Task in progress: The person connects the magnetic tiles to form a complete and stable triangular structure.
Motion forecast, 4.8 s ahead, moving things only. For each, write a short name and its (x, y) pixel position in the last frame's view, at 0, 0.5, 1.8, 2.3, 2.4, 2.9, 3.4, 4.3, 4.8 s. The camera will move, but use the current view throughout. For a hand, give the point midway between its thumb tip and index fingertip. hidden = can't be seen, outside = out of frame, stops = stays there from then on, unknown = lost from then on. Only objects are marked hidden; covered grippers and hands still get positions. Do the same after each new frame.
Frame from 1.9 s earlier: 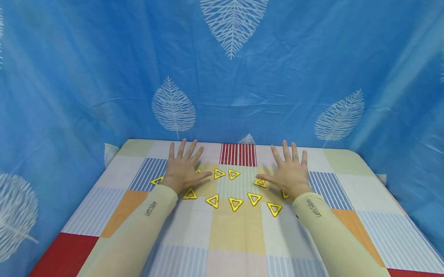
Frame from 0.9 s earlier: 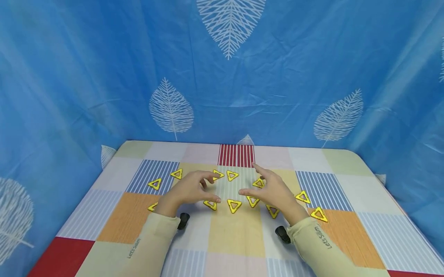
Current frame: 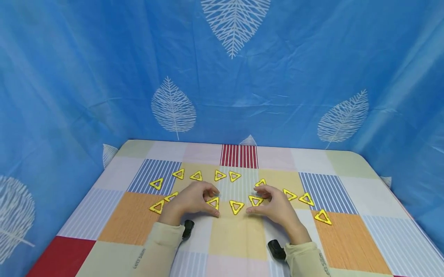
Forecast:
yellow and red triangular magnetic tile: (214, 203) (217, 204) (221, 214) (223, 216) stops
yellow and red triangular magnetic tile: (255, 201) (255, 201) (255, 201) (255, 202) (255, 202) (255, 201) (252, 198) (234, 212) (232, 213)
left hand: (221, 206) (223, 208) (221, 216) (222, 218) stops
right hand: (252, 200) (252, 203) (258, 204) (260, 201) (260, 201) (260, 201) (255, 199) (237, 213) (235, 212)

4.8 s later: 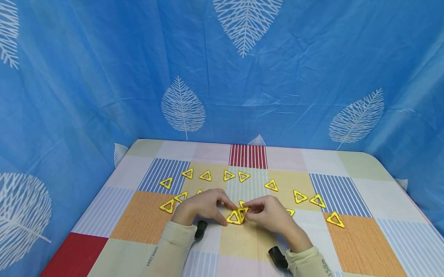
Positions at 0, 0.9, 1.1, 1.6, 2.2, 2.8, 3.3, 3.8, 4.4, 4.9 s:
yellow and red triangular magnetic tile: (199, 192) (199, 192) (199, 192) (199, 192) (199, 192) (199, 192) (199, 192) (199, 192) (201, 199) (207, 197)
left hand: (234, 219) (233, 220) (233, 220) (233, 220) (233, 219) (233, 219) (211, 203) (194, 199) (200, 200) (208, 196)
right hand: (245, 213) (239, 217) stops

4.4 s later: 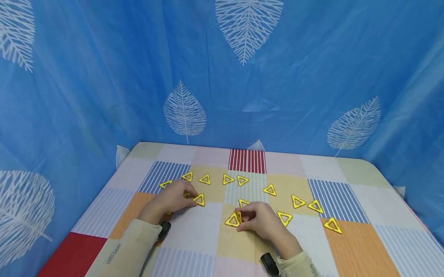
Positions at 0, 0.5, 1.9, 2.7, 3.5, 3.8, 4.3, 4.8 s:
yellow and red triangular magnetic tile: (200, 200) (206, 198) (233, 216) (231, 214) (229, 216) (229, 218) stops
left hand: (199, 202) (207, 198) (233, 214) (235, 215) (232, 216) (235, 218) stops
right hand: (236, 221) (236, 221) (237, 223) (235, 223) (239, 221) (242, 219) (271, 211) (290, 219)

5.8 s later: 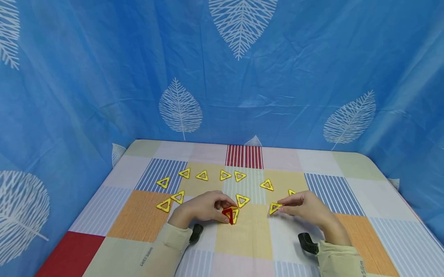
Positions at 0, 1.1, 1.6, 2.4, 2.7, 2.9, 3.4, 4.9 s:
yellow and red triangular magnetic tile: (234, 217) (235, 218) (234, 220) (234, 220) (237, 219) (244, 219) (264, 215) (268, 213)
yellow and red triangular magnetic tile: (234, 209) (235, 210) (233, 209) (233, 210) (237, 211) (243, 211) (264, 206) (268, 204)
yellow and red triangular magnetic tile: (228, 215) (230, 215) (230, 214) (229, 214) (232, 215) (239, 215) (260, 211) (264, 209)
yellow and red triangular magnetic tile: (275, 208) (241, 215) (237, 216) (237, 213) (241, 214) (247, 214) (268, 210) (273, 209)
left hand: (235, 215) (236, 215) (236, 216) (230, 217) (231, 216) (231, 216) (232, 214) (242, 204)
right hand: (280, 209) (245, 216) (237, 214) (232, 216) (236, 216) (243, 216) (265, 211) (270, 209)

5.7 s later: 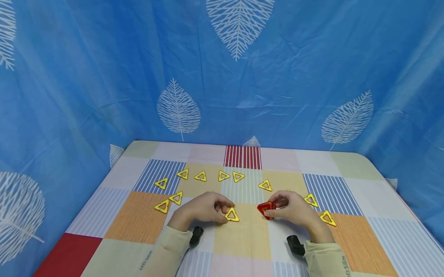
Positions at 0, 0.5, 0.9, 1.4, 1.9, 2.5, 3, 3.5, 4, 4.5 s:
yellow and red triangular magnetic tile: hidden (311, 198) (311, 198) (311, 198) (310, 200) (307, 190) (282, 185) (257, 200) (246, 211) (239, 212)
right hand: (268, 209) (276, 201) (301, 198) (314, 199) (315, 202) (311, 190) (285, 185) (258, 201) (247, 212) (241, 214)

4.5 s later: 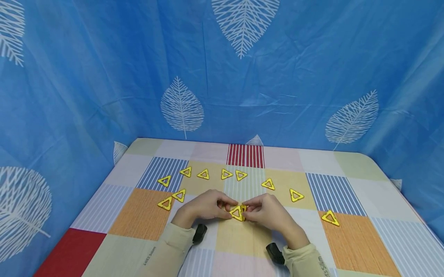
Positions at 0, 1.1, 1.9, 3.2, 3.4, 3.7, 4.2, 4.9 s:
yellow and red triangular magnetic tile: (180, 195) (180, 195) (179, 196) (207, 192) (213, 193) (224, 200) (236, 208) (234, 208)
left hand: (236, 213) (227, 209) (181, 196) (209, 193) (218, 194) (230, 199) (238, 206) (238, 207)

